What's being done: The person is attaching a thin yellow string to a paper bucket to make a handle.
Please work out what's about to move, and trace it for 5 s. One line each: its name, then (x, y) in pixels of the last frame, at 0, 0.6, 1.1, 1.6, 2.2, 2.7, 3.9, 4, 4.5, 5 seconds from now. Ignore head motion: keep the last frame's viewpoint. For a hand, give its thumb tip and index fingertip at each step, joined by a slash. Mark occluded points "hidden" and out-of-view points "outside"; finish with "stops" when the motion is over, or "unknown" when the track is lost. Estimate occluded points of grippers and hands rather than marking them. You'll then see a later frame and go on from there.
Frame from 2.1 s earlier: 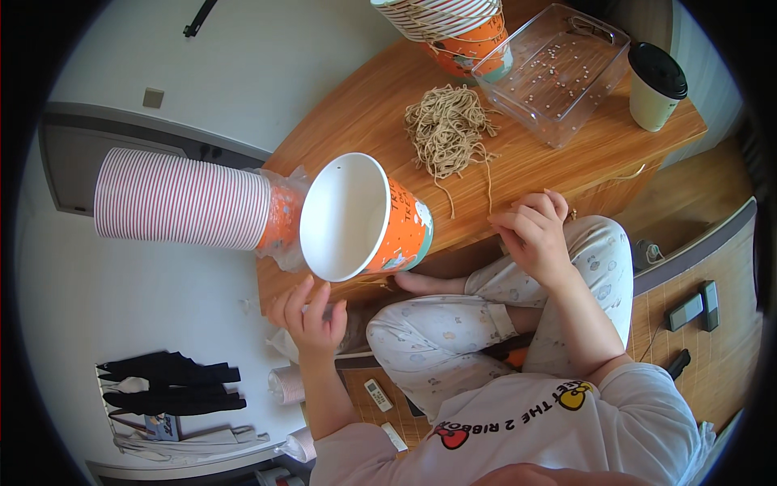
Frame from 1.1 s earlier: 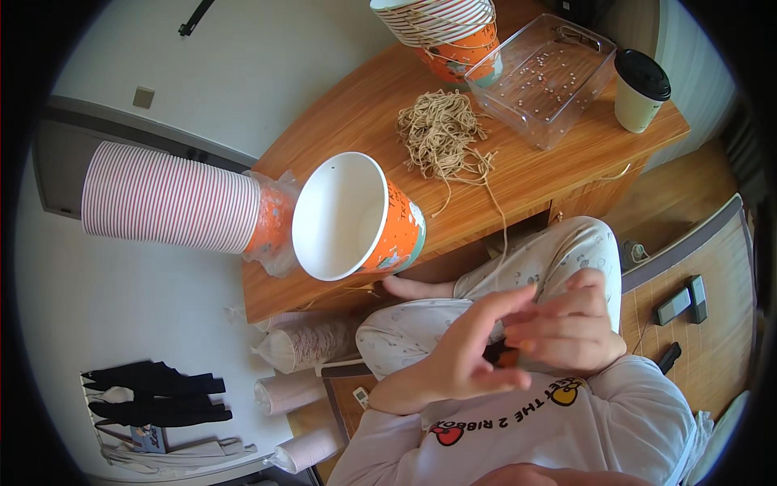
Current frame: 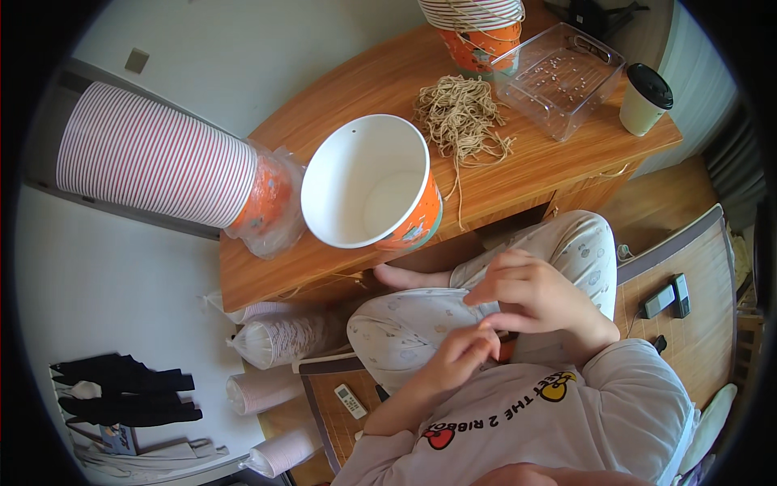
orange paper bucket with white interior: (371, 185) (371, 185) (371, 185) (371, 185) (375, 201) (367, 207) (379, 199) (381, 199) (391, 184) (395, 182)
thin yellow string: (477, 318) (501, 269) (475, 280) (427, 290) (388, 265) (388, 263) (387, 267) (389, 267) (428, 267) (422, 274)
left hand: (490, 341)/(491, 354) (485, 272)/(502, 284) (465, 279)/(478, 294) (426, 278)/(435, 290) (381, 272)/(394, 280) (382, 267)/(393, 268) (375, 275)/(403, 268) (387, 277)/(402, 268) (410, 265)/(412, 249) (413, 265)/(415, 249)
right hand: (485, 326)/(477, 302) (505, 291)/(503, 236) (475, 285)/(490, 222) (419, 294)/(438, 238) (408, 252)/(375, 246) (401, 259)/(361, 250) (430, 338)/(424, 329) (434, 311)/(434, 291) (450, 301)/(461, 290) (426, 328)/(419, 311)

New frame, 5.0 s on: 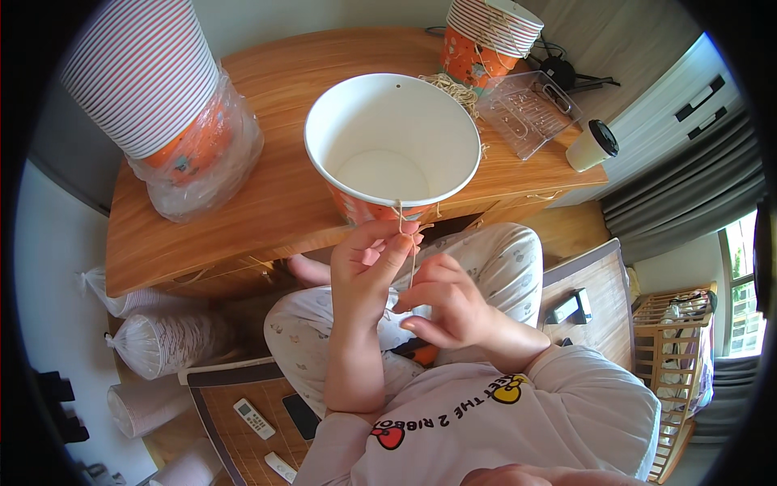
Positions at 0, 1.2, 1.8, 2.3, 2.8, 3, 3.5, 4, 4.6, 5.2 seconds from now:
thin yellow string: (413, 253) (410, 227) (391, 236) (383, 231) (382, 234) (383, 235) (381, 233) (379, 239) (384, 237) (388, 238)
left hand: (405, 241)/(406, 224) (410, 241)/(409, 226) (392, 254)/(383, 242) (377, 251)/(370, 243) (374, 254)/(366, 247) (379, 254)/(368, 248) (380, 252)/(365, 244) (376, 257)/(367, 249) (376, 254)/(366, 249) (383, 255)/(377, 252)
right hand: (404, 318)/(410, 295) (421, 249)/(446, 218) (395, 257)/(417, 230) (381, 252)/(396, 228) (381, 254)/(394, 231) (386, 252)/(398, 235) (387, 249)/(384, 235) (379, 247)/(388, 228) (404, 239)/(426, 233) (391, 242)/(418, 248)

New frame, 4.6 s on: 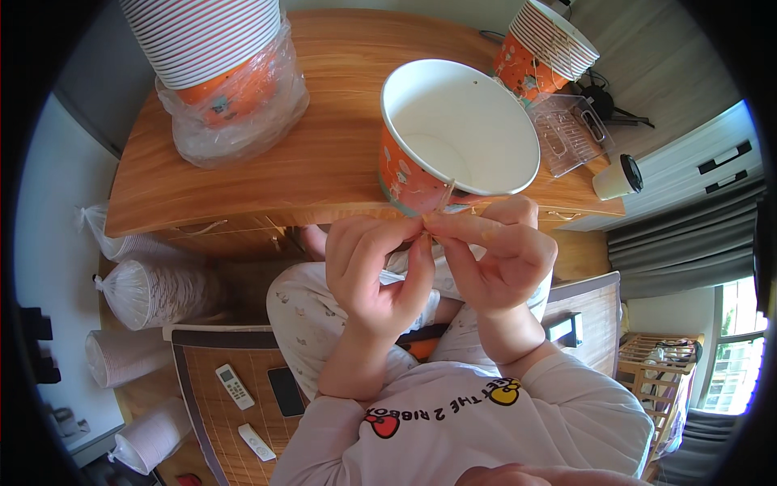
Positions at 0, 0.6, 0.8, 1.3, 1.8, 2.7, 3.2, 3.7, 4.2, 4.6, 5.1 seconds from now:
thin yellow string: (432, 220) (437, 222) (434, 222) (438, 224) (447, 223) (447, 225) (448, 229) (443, 223) (441, 225) (438, 219) (435, 218)
left hand: (419, 236)/(413, 228) (426, 238)/(423, 234) (425, 239)/(421, 233) (427, 238)/(426, 232) (440, 236)/(436, 230) (440, 233)/(437, 230) (440, 233)/(438, 229) (439, 233)/(435, 226) (431, 226)/(438, 221) (433, 222)/(434, 213) (431, 220)/(431, 212)
right hand: (447, 227)/(482, 224) (437, 227)/(471, 236) (438, 226)/(470, 239) (441, 232)/(486, 234) (461, 237)/(513, 229) (460, 234)/(511, 232) (460, 240)/(500, 222) (455, 232)/(492, 217) (447, 230)/(481, 214) (442, 227)/(476, 213) (440, 230)/(474, 215)

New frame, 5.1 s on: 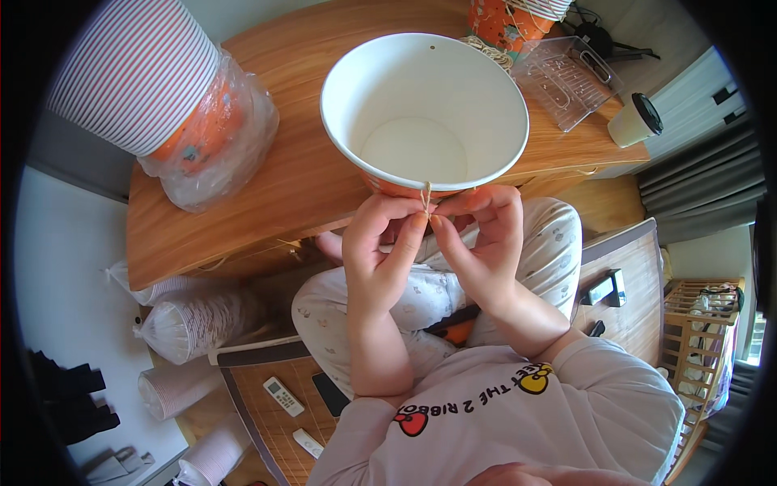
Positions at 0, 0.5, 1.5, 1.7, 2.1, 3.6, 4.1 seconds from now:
thin yellow string: (427, 213) (429, 215) (427, 227) stops
left hand: (423, 215)/(421, 207) (424, 220)/(421, 211) (414, 227)/(417, 220) (405, 226)/(410, 219) (408, 230)/(414, 219) (408, 225)/(414, 214) (408, 222)/(413, 221)
right hand: (436, 223)/(471, 201) (437, 232)/(473, 199) (443, 237)/(477, 206) (448, 236)/(482, 205) (440, 235)/(476, 203) (438, 238)/(444, 232) (439, 240)/(443, 237)

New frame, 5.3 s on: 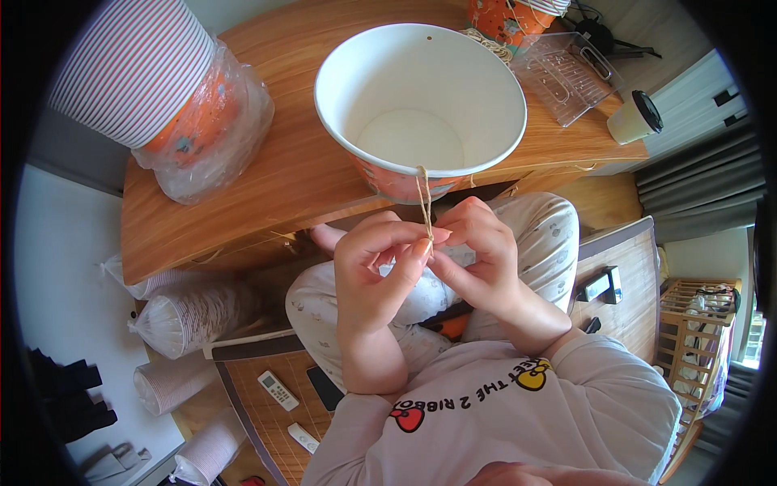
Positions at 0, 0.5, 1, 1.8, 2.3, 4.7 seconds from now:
orange paper bucket with white interior: (420, 112) (419, 111) (423, 111) (423, 127) (422, 129) (357, 133)
thin yellow string: (429, 231) (430, 232) (438, 238) (444, 254) (477, 272) (411, 160)
left hand: (423, 245)/(433, 232) (429, 249)/(439, 234) (429, 247)/(439, 239) (433, 243)/(441, 223) (416, 242)/(425, 226) (433, 227)/(362, 191)
right hand: (425, 254)/(435, 244) (427, 256)/(436, 245) (432, 277)/(441, 271) (443, 282)/(448, 278) (581, 366)/(566, 356) (530, 226)/(507, 236)

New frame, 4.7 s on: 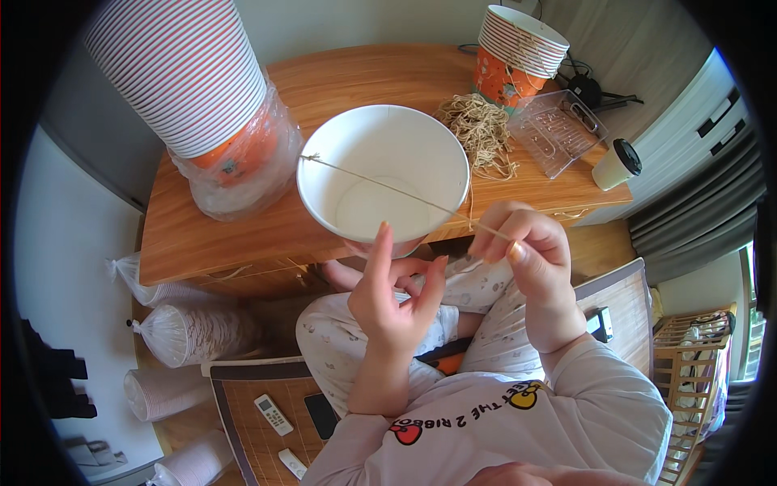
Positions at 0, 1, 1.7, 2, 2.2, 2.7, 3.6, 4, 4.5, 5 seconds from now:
thin yellow string: (425, 202) (422, 208) (457, 220) (446, 212) (450, 212) (451, 192) (453, 193) (455, 192) (439, 181) (426, 192)
left hand: (437, 258)/(386, 224) (391, 244)/(313, 229) (434, 271)/(475, 253) (398, 273)/(429, 278) (388, 270)/(411, 288) (415, 281)/(424, 304) (445, 284)/(451, 281) (448, 284)/(447, 280) (405, 263)/(404, 267) (393, 261)/(387, 270)
right hand: (510, 250)/(494, 260) (470, 292)/(464, 294) (491, 288)/(474, 277) (480, 279)/(469, 286) (477, 268)/(473, 277) (484, 266)/(514, 243) (445, 286)/(500, 250) (439, 278)/(498, 251) (443, 237)/(460, 222) (432, 238)/(434, 232)

